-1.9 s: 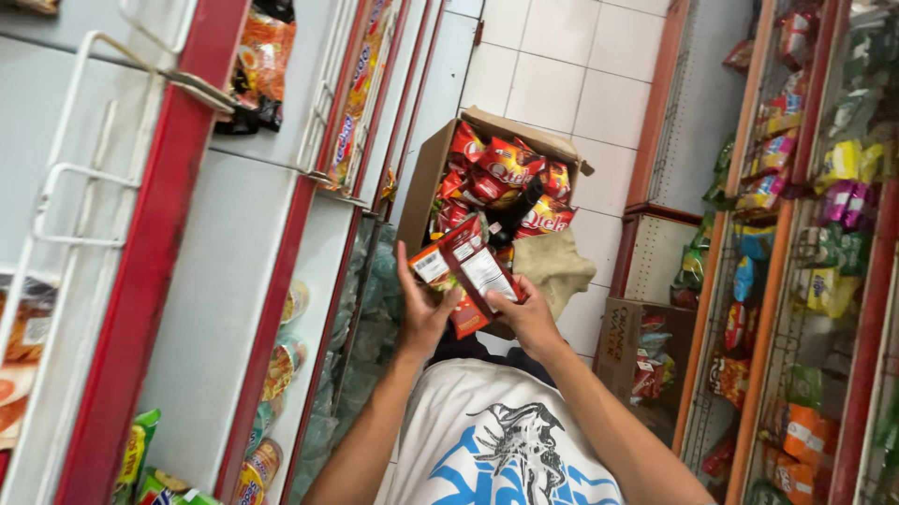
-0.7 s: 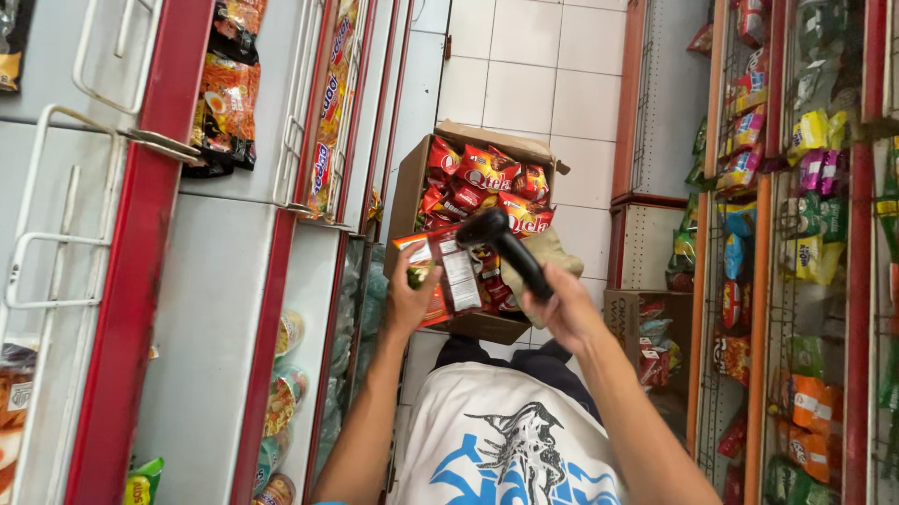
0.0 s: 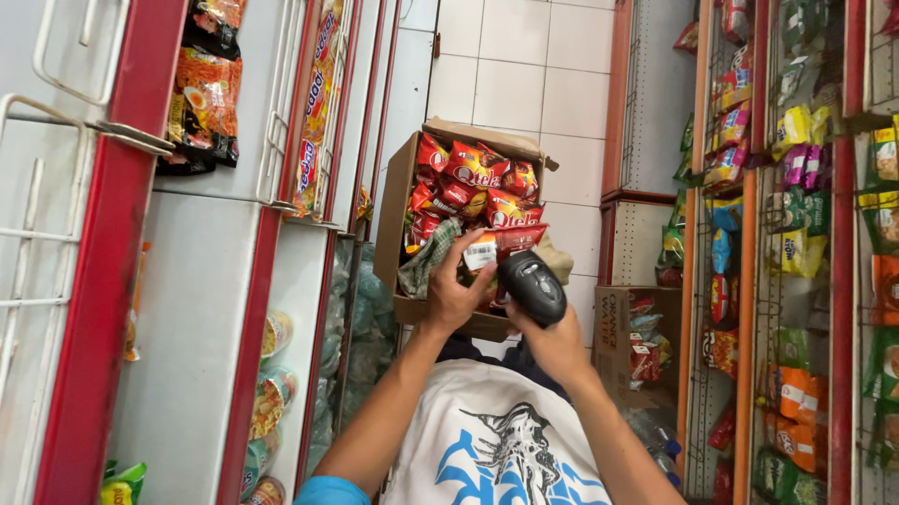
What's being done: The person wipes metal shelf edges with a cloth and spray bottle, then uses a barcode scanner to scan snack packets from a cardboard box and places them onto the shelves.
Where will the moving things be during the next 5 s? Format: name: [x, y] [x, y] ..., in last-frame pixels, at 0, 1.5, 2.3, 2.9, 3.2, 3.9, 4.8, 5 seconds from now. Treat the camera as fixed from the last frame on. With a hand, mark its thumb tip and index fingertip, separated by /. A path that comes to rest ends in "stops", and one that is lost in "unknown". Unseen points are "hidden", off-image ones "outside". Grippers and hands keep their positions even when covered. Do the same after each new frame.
red Qtela snack packet: [503, 252] [441, 276] [865, 479] outside hidden hidden hidden hidden
black barcode scanner: [531, 288] [488, 260] [487, 307] stops
left hand: [492, 267]/[478, 231] [432, 293]/[404, 271] [755, 450]/[808, 409] outside outside unknown
right hand: [510, 311]/[515, 301] [489, 269]/[500, 249] outside/[834, 486] outside outside unknown

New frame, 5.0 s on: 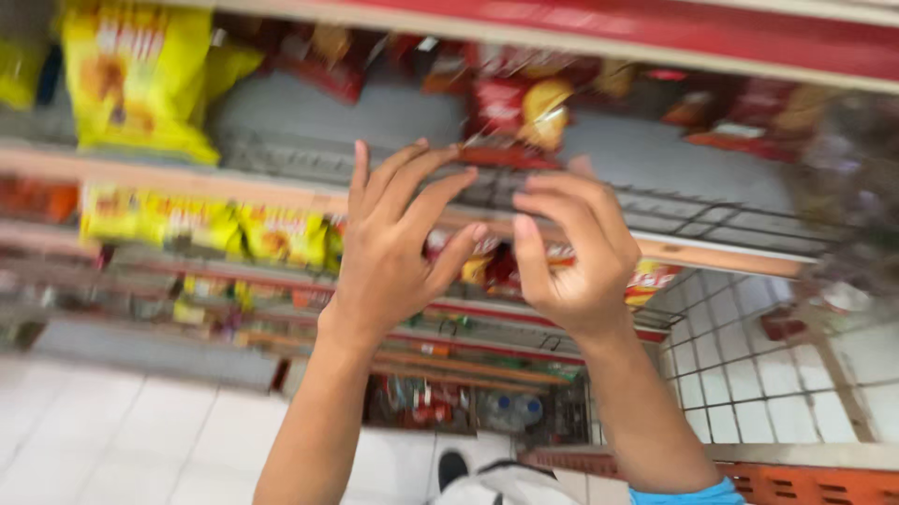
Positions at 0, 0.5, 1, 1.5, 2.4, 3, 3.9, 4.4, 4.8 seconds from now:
left hand: [479, 228]/[465, 176] outside outside outside outside outside outside outside outside
right hand: [515, 216]/[521, 195] outside outside outside outside outside outside outside outside

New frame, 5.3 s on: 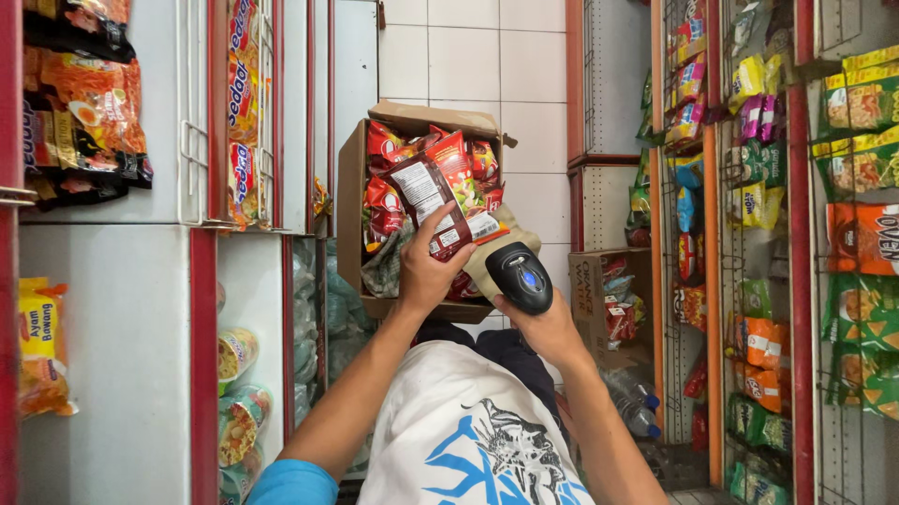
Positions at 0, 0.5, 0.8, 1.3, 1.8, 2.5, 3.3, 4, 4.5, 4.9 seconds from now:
red Qtela snack packet: [445, 195] [378, 220] [367, 231] [384, 223] [511, 234] [561, 268] [604, 307] [584, 306] [614, 286] [784, 436]
black barcode scanner: [520, 278] [489, 226] [467, 200] [493, 283] stops
green checked cloth: [385, 269] [385, 269] [385, 269] [437, 247] hidden hidden outside outside outside hidden
left hand: [472, 246]/[449, 203] [391, 250]/[383, 228] [387, 258]/[379, 237] [400, 253]/[393, 228] [511, 270]/[512, 233] [558, 320]/[565, 291] [546, 338]/[561, 265] [554, 290]/[572, 302] [584, 291]/[603, 293] [694, 424]/[724, 397]
right hand: [496, 299]/[508, 301] [482, 243]/[499, 236] [466, 238]/[468, 228] [470, 260]/[486, 250] [616, 302]/[639, 304] [611, 326]/[629, 307] [564, 334]/[580, 295] [628, 350]/[645, 312] [655, 413]/[657, 397] [742, 482]/[826, 482]

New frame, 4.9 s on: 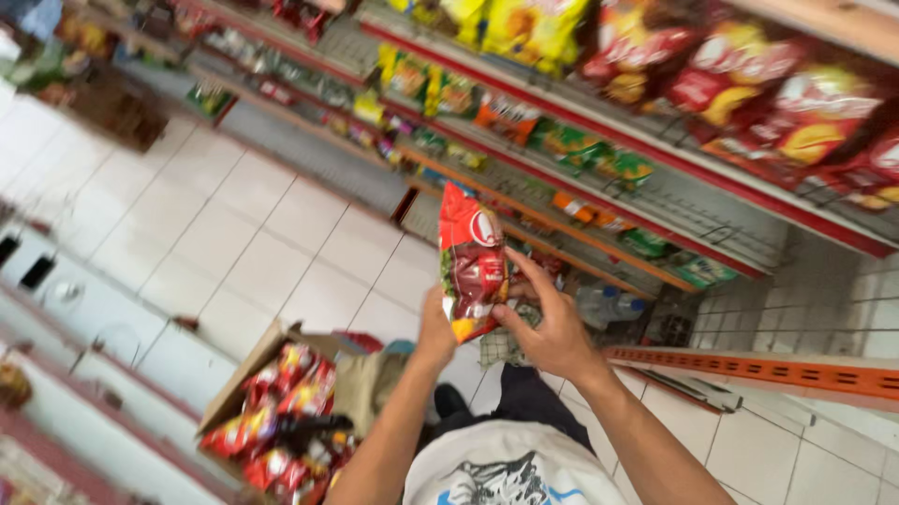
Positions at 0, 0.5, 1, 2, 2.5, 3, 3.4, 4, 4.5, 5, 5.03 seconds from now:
red Qtela snack packet: [472, 262] [776, 74] outside outside outside outside hidden hidden hidden hidden hidden
red Qtela snack packet: [278, 473] [278, 473] [278, 473] [278, 473] [278, 473] [278, 473] [278, 473] [278, 473] [279, 475] [268, 435] [268, 427]
green checked cloth: [506, 337] [706, 246] outside outside outside outside [563, 210] [388, 421] [354, 435] [288, 449] [299, 441]
left hand: [479, 305]/[465, 273] [651, 186]/[677, 125] outside outside outside outside [563, 243]/[539, 209] [357, 438]/[342, 437] [319, 470]/[290, 489] [310, 468]/[293, 460] [311, 469]/[293, 459]
right hand: [496, 308]/[507, 250] [724, 202]/[770, 140] outside outside outside outside [545, 190]/[545, 160] [396, 404]/[373, 409] [361, 427]/[337, 429] [307, 493]/[269, 483] [309, 497]/[269, 491]

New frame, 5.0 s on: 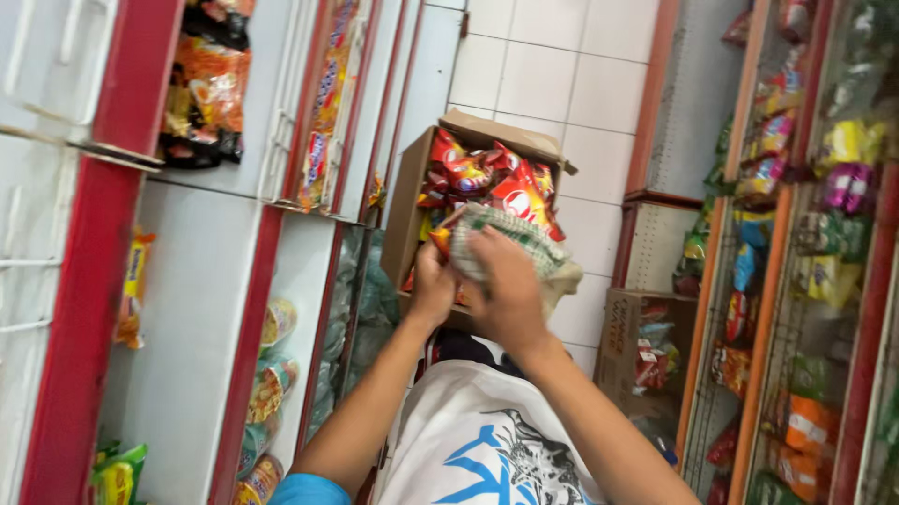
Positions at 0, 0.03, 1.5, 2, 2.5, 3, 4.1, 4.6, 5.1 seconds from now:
red Qtela snack packet: [508, 210] [520, 211] [595, 303] [510, 284] [387, 238] [442, 243] [538, 228] [469, 221] [527, 288]
black barcode scanner: [479, 236] [479, 236] [479, 236] [479, 236] [479, 236] [492, 205] [544, 287] [543, 254] hidden
green checked cloth: [506, 241] [530, 257] outside [727, 381] [507, 294] [494, 257] stops
left hand: [459, 247]/[459, 224] [460, 249]/[462, 226] [587, 311]/[586, 280] [516, 284]/[509, 251] [372, 243]/[362, 228] [445, 246]/[423, 225] [541, 247]/[523, 231] [467, 230]/[448, 220] [519, 313]/[525, 301]
right hand: [467, 275]/[475, 239] [464, 279]/[467, 241] [663, 335]/[688, 312] [553, 296]/[563, 260] [470, 274]/[474, 256] [502, 225]/[518, 226] [520, 309]/[526, 306] [536, 273]/[546, 261] [593, 275]/[553, 267]

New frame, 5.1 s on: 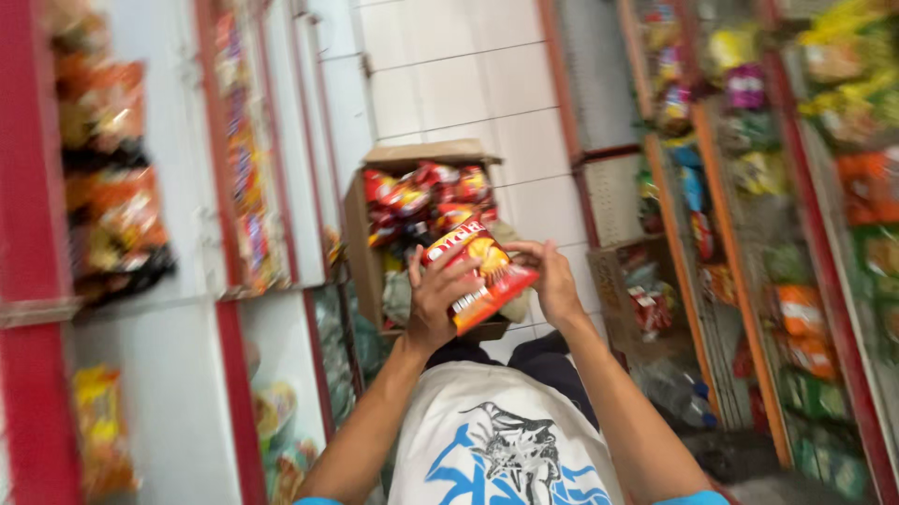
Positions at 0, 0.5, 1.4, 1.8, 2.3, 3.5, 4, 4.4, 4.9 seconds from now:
red Qtela snack packet: [476, 271] outside hidden hidden hidden hidden hidden hidden hidden
left hand: [479, 298]/[479, 284] [772, 425]/[825, 397] unknown
right hand: [543, 244]/[507, 247] [847, 460]/[886, 441] unknown

